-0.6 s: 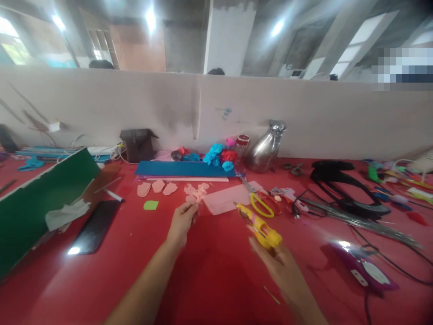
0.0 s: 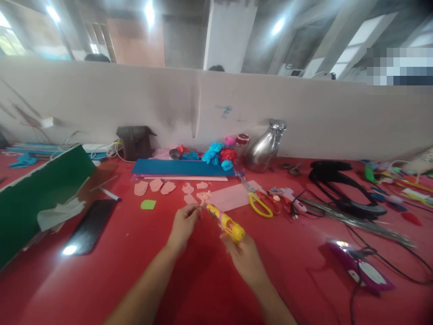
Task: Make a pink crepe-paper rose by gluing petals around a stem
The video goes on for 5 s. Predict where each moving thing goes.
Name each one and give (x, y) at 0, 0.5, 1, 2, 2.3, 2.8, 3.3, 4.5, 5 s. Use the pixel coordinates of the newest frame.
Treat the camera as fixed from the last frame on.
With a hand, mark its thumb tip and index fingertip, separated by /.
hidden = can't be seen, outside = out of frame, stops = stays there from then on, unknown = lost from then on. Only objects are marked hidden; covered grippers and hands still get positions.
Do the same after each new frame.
pink crepe-paper rose: (204, 199) (203, 198) (201, 197) (166, 181) (172, 181) (194, 190) (199, 191) (195, 192) (198, 194)
yellow hot glue gun: (227, 224) (228, 223) (238, 228) (278, 246) stops
pink crepe-paper petal: hidden hidden hidden (172, 219) (183, 208) (193, 203) (198, 202) hidden hidden
left hand: (202, 208)/(204, 211) (202, 209)/(205, 212) (201, 206)/(202, 211) (168, 189)/(169, 189) (174, 189)/(176, 190) (194, 200)/(196, 201) (199, 203)/(201, 206) (197, 203)/(197, 206) (191, 201)/(192, 198)
right hand: (222, 232)/(223, 231) (221, 230)/(222, 231) (237, 237)/(238, 232) (173, 213)/(178, 214) (186, 207)/(186, 206) (195, 202)/(197, 202) (204, 199)/(202, 201) (195, 202)/(194, 203) (197, 203)/(193, 201)

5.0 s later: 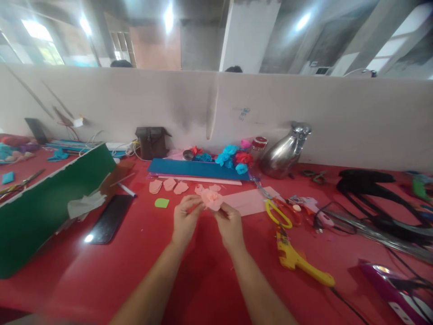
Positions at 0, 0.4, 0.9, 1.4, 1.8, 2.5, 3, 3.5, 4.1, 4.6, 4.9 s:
left hand: (205, 204)/(206, 201) (205, 203)/(207, 200) (206, 206)/(209, 200) (199, 204)/(201, 198) (203, 205)/(206, 216) (203, 207)/(206, 201) (204, 202)/(206, 204) (199, 202)/(202, 202) (203, 202)/(206, 201) (204, 204)/(208, 203) (207, 206)/(211, 201)

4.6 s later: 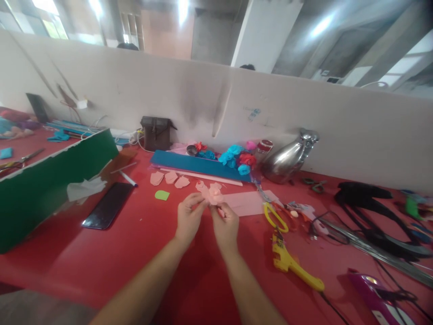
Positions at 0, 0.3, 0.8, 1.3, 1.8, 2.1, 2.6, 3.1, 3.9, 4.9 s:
pink crepe-paper rose: (213, 193) (212, 199) (214, 203) (211, 202) (211, 201) (221, 192) (213, 191) (210, 191) stops
left hand: (207, 201)/(211, 200) (210, 203)/(214, 198) (209, 207)/(215, 204) (209, 206)/(213, 201) (208, 207)/(213, 203) (208, 201)/(209, 195) (206, 200)/(207, 196) (207, 200)/(206, 196) (208, 201)/(201, 197) (211, 202)/(210, 199)

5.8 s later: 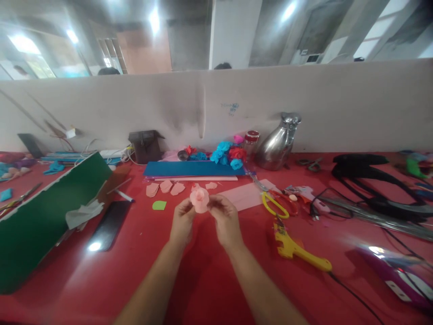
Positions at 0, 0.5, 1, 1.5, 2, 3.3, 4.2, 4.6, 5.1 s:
pink crepe-paper rose: (200, 199) (203, 200) (195, 195) (198, 196) (200, 197) (206, 201) (204, 198) (206, 199) (209, 200)
yellow hot glue gun: (297, 251) (297, 251) (297, 251) (294, 248) (262, 237) (229, 228) (295, 244) (306, 253) (306, 253)
left hand: (202, 205)/(202, 197) (206, 207)/(204, 200) (194, 198)/(192, 199) (198, 203)/(196, 204) (201, 205)/(197, 205) (205, 209)/(201, 207) (203, 205)/(200, 204) (205, 207)/(203, 205) (210, 208)/(205, 207)
right hand: (210, 205)/(209, 199) (220, 197)/(215, 198) (225, 204)/(219, 207) (312, 262)/(303, 247) (254, 243)/(255, 234) (224, 235)/(229, 235) (295, 243)/(290, 226) (210, 202)/(211, 201) (212, 206)/(213, 206)

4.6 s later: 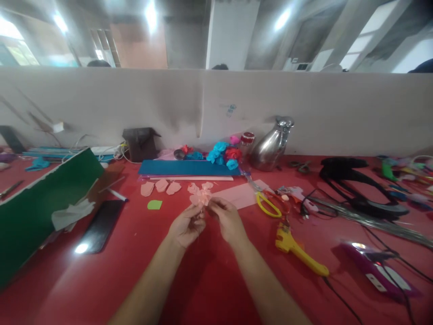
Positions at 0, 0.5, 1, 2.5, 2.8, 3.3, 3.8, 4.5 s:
pink crepe-paper rose: (202, 197) (205, 198) (207, 199) (200, 196) (204, 202) (207, 209) (203, 196) (208, 201)
left hand: (202, 205)/(200, 203) (206, 206)/(201, 205) (207, 205)/(203, 205) (203, 205)/(200, 204) (207, 212)/(208, 208) (209, 216)/(210, 208) (204, 204)/(200, 200) (209, 209)/(204, 205)
right hand: (207, 200)/(208, 200) (209, 205)/(209, 204) (211, 205)/(210, 202) (215, 205)/(210, 206) (218, 203)/(212, 209) (222, 204)/(221, 216) (215, 207)/(218, 204) (216, 208)/(215, 207)

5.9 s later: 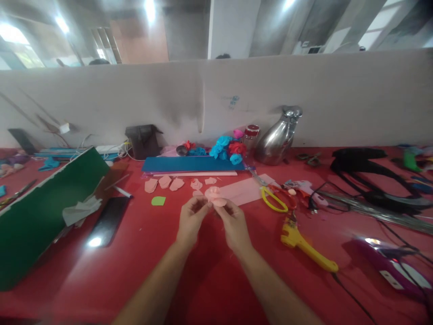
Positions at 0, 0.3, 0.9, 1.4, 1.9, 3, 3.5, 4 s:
pink crepe-paper rose: (214, 196) (212, 197) (209, 193) (212, 200) (207, 201) (206, 200) (208, 202) (210, 202)
right hand: (216, 202)/(214, 204) (212, 204)/(212, 203) (213, 204)/(212, 204) (214, 206)/(215, 204) (214, 209)/(215, 208) (220, 201)/(212, 212) (215, 204)/(214, 212) (218, 206)/(221, 214)

